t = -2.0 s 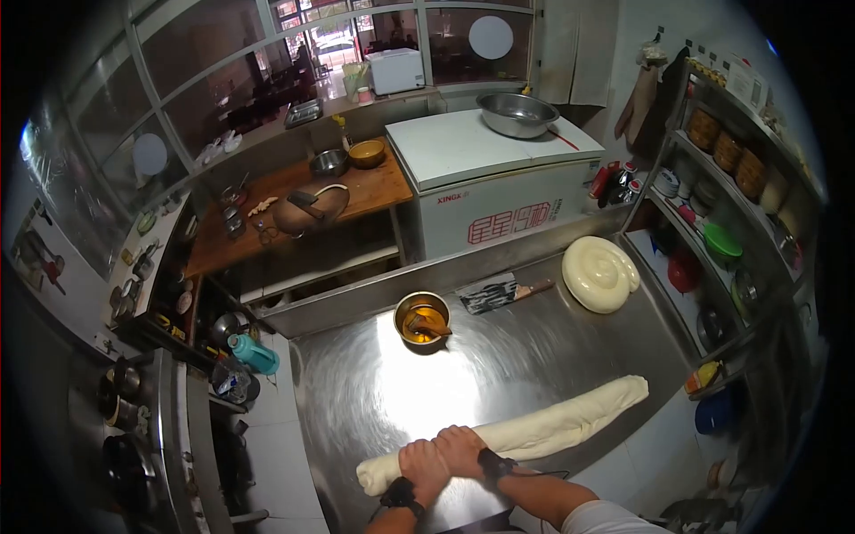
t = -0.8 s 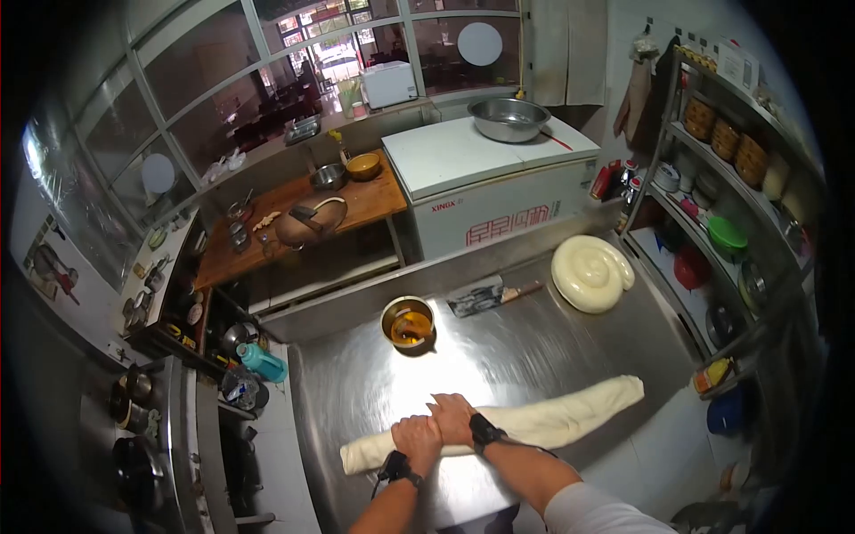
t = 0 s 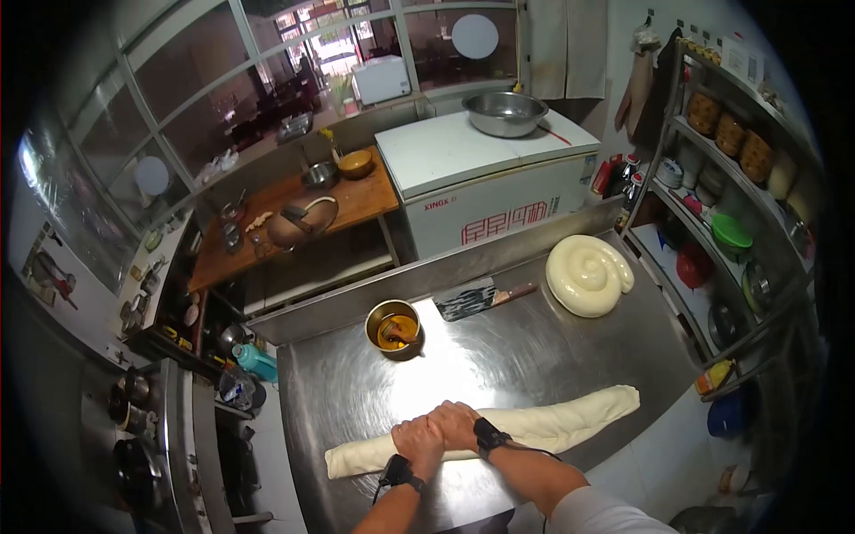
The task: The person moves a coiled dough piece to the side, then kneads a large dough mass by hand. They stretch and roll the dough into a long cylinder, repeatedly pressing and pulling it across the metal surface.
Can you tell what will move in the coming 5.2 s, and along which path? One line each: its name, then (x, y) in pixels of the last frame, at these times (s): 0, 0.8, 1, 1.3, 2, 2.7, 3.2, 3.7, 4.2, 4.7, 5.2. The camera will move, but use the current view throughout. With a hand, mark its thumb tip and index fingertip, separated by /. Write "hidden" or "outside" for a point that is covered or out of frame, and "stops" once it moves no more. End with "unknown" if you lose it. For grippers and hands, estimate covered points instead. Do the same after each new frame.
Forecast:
long dough log: (492, 429) (491, 424) (486, 427) (491, 470) (495, 434) (489, 419) (520, 449) (523, 405) (528, 428) (507, 415) (519, 412)
left hand: (432, 421)/(429, 426) (450, 419)/(447, 424) (449, 415)/(445, 425) (492, 471)/(489, 473) (474, 426)/(468, 434) (497, 393)/(493, 399) (541, 447)/(535, 448) (517, 382)/(515, 386) (557, 407)/(551, 407) (543, 380)/(540, 384) (560, 377)/(558, 383)
right hand: (431, 436)/(434, 425) (452, 427)/(457, 423) (449, 419)/(450, 404) (484, 487)/(487, 477) (489, 448)/(494, 428) (495, 400)/(499, 393) (536, 457)/(537, 452) (518, 391)/(520, 379) (553, 427)/(551, 418) (541, 386)/(549, 370) (564, 387)/(567, 381)

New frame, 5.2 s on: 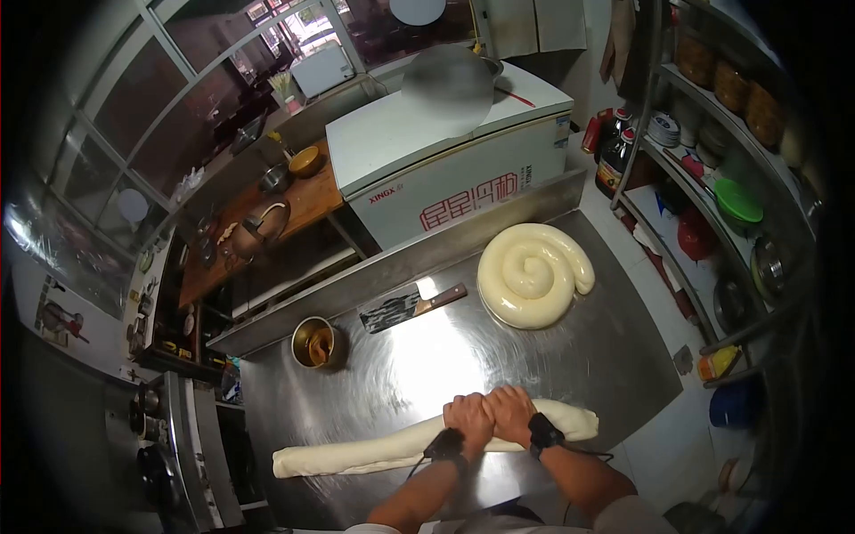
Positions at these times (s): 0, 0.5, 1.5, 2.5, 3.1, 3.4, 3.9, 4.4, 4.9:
long dough log: (430, 438) (429, 443) (462, 455) (469, 444) (482, 425) (492, 431) (467, 420) (462, 428) (434, 433)
left hand: (483, 402)/(481, 409) (492, 413)/(487, 417) (532, 455)/(528, 447) (558, 422)/(555, 414) (559, 394)/(552, 391) (569, 408)/(558, 402) (556, 343)/(544, 343) (573, 385)/(569, 382) (536, 414)/(518, 394)
right hand: (485, 415)/(490, 408) (492, 430)/(503, 422) (532, 470)/(533, 458) (553, 432)/(556, 421) (561, 417)/(562, 379) (569, 412)/(567, 394) (557, 351)/(555, 332) (572, 399)/(570, 390) (567, 393)/(570, 353)

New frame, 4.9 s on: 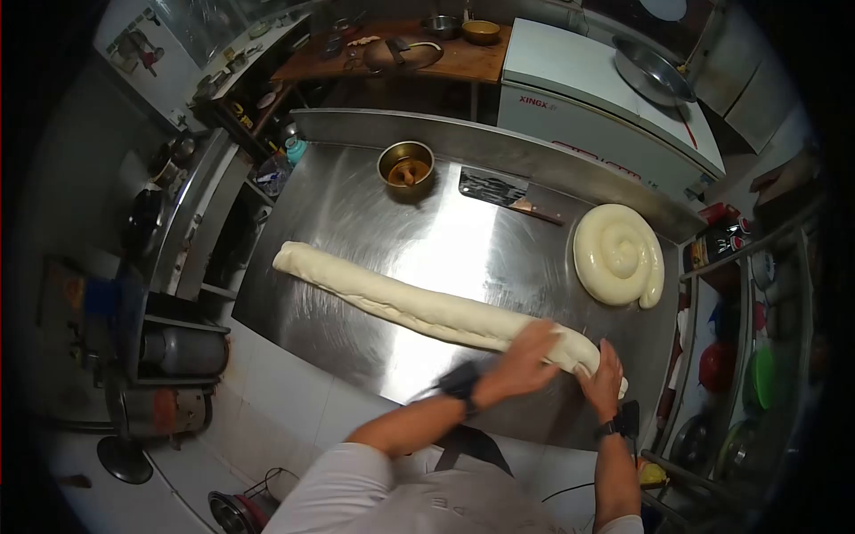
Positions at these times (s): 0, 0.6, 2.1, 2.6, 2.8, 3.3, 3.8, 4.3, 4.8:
long dough log: (454, 318) (407, 303) (432, 325) (403, 351) (408, 341) (413, 322) (395, 327) (384, 318) (386, 320)
left hand: (556, 364)/(557, 335) (324, 284)/(322, 261) (397, 287)/(392, 294) (345, 355)/(350, 337) (353, 314)/(353, 315) (372, 275)/(364, 279) (335, 287)/(338, 281) (343, 263)/(341, 259) (322, 270)/(321, 274)
right hand: (576, 372)/(603, 341) (573, 366)/(579, 342) (390, 304)/(400, 303) (350, 359)/(358, 331) (352, 328)/(364, 313) (364, 289)/(374, 291) (332, 296)/(340, 292) (334, 287)/(344, 280) (315, 279)/(325, 280)

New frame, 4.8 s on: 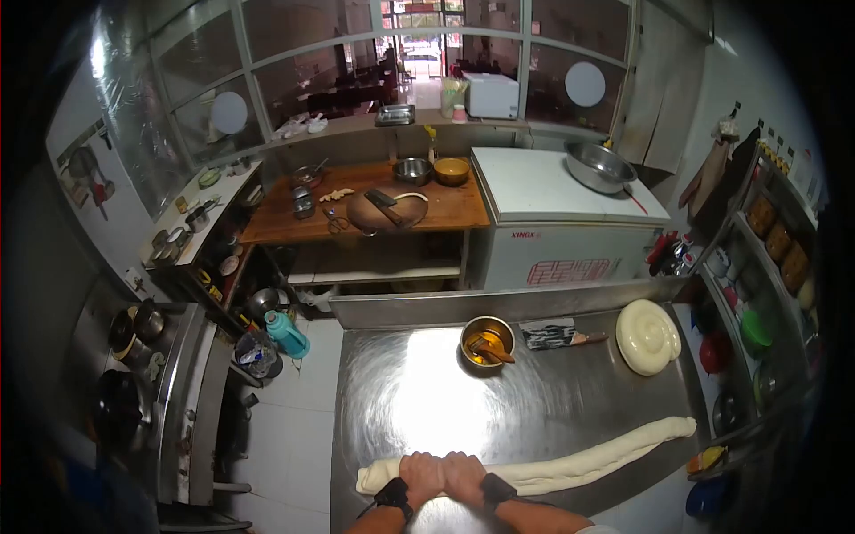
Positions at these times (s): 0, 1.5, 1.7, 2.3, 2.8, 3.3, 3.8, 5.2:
long dough log: (534, 477) (536, 485) (529, 486) (519, 481) (491, 478) (488, 480) (477, 476) (515, 481)
left hand: (440, 466)/(436, 469) (402, 497)/(398, 491) (397, 497)/(393, 486) (397, 452)/(390, 457) (388, 454)/(380, 460) (378, 453)/(370, 454) (372, 436)/(369, 440) (384, 485)/(378, 483)
right hand: (439, 477)/(446, 473) (399, 515)/(403, 488) (391, 506)/(395, 489) (397, 467)/(403, 459) (385, 468)/(394, 462) (380, 477)/(387, 464) (368, 455)/(374, 449) (381, 497)/(381, 478)

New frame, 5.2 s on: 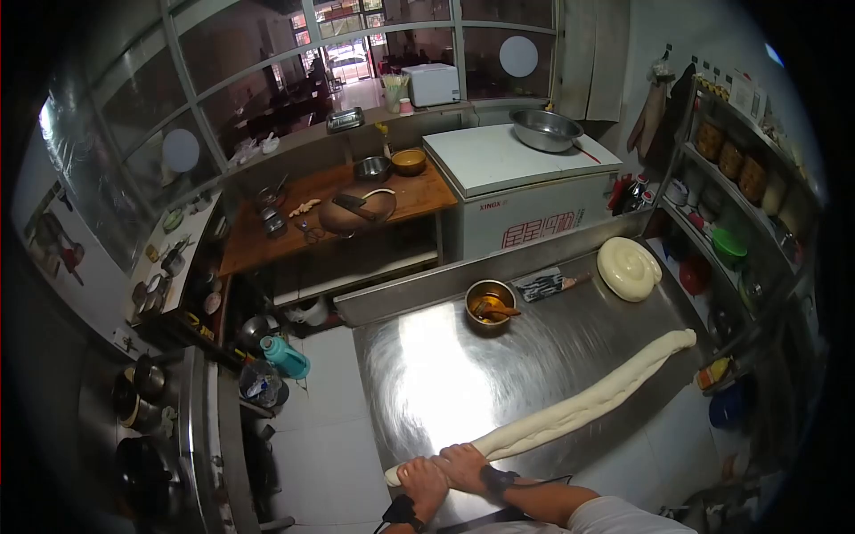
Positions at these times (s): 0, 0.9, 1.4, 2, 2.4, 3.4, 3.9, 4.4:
long dough log: (554, 419) (558, 413) (570, 412) (572, 406) (569, 409) (564, 397) (573, 402) (598, 410)
left hand: (436, 463)/(429, 462) (460, 434)/(451, 424) (494, 457)/(489, 447) (484, 417)/(476, 418) (510, 428)/(506, 431) (518, 391)/(513, 397) (541, 402)/(538, 410) (574, 418)/(566, 428)
right hand: (438, 475)/(432, 456) (460, 444)/(457, 433) (498, 464)/(496, 453) (484, 427)/(482, 400) (509, 436)/(509, 427) (515, 398)/(517, 385) (541, 417)/(545, 410) (595, 432)/(597, 420)

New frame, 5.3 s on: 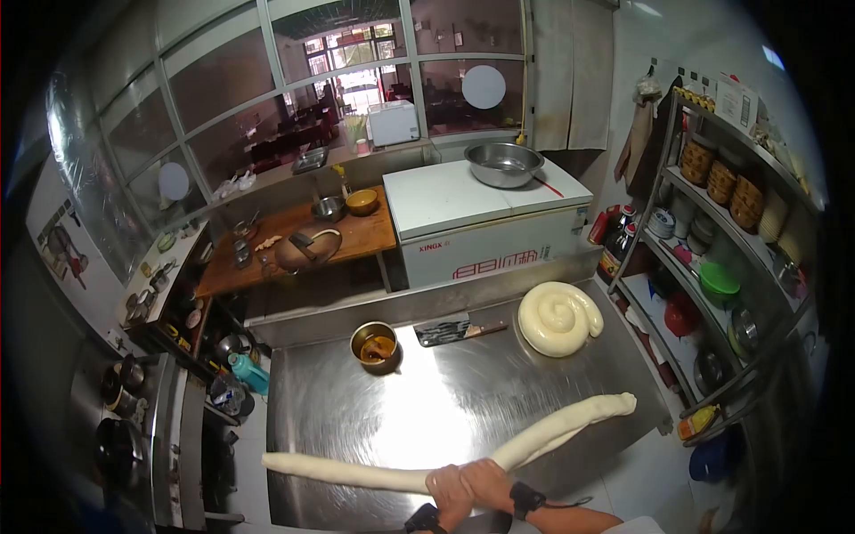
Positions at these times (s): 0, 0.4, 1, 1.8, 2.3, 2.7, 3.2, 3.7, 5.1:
long dough log: (461, 478) (461, 439) (495, 438) (470, 450) (477, 442) (483, 440) (518, 441) (524, 411) (539, 407)
left hand: (467, 471)/(461, 474) (451, 419)/(448, 426) (482, 437)/(475, 439) (504, 430)/(501, 435) (513, 424)/(510, 428) (523, 417)/(520, 416) (549, 430)/(544, 430) (534, 381)/(530, 385) (583, 379)/(576, 384)
right hand: (455, 486)/(466, 481) (451, 430)/(456, 424) (480, 442)/(483, 441) (504, 438)/(507, 434) (517, 437)/(519, 430) (523, 424)/(524, 418) (551, 439)/(552, 432) (536, 391)/(538, 386) (580, 389)/(581, 386)

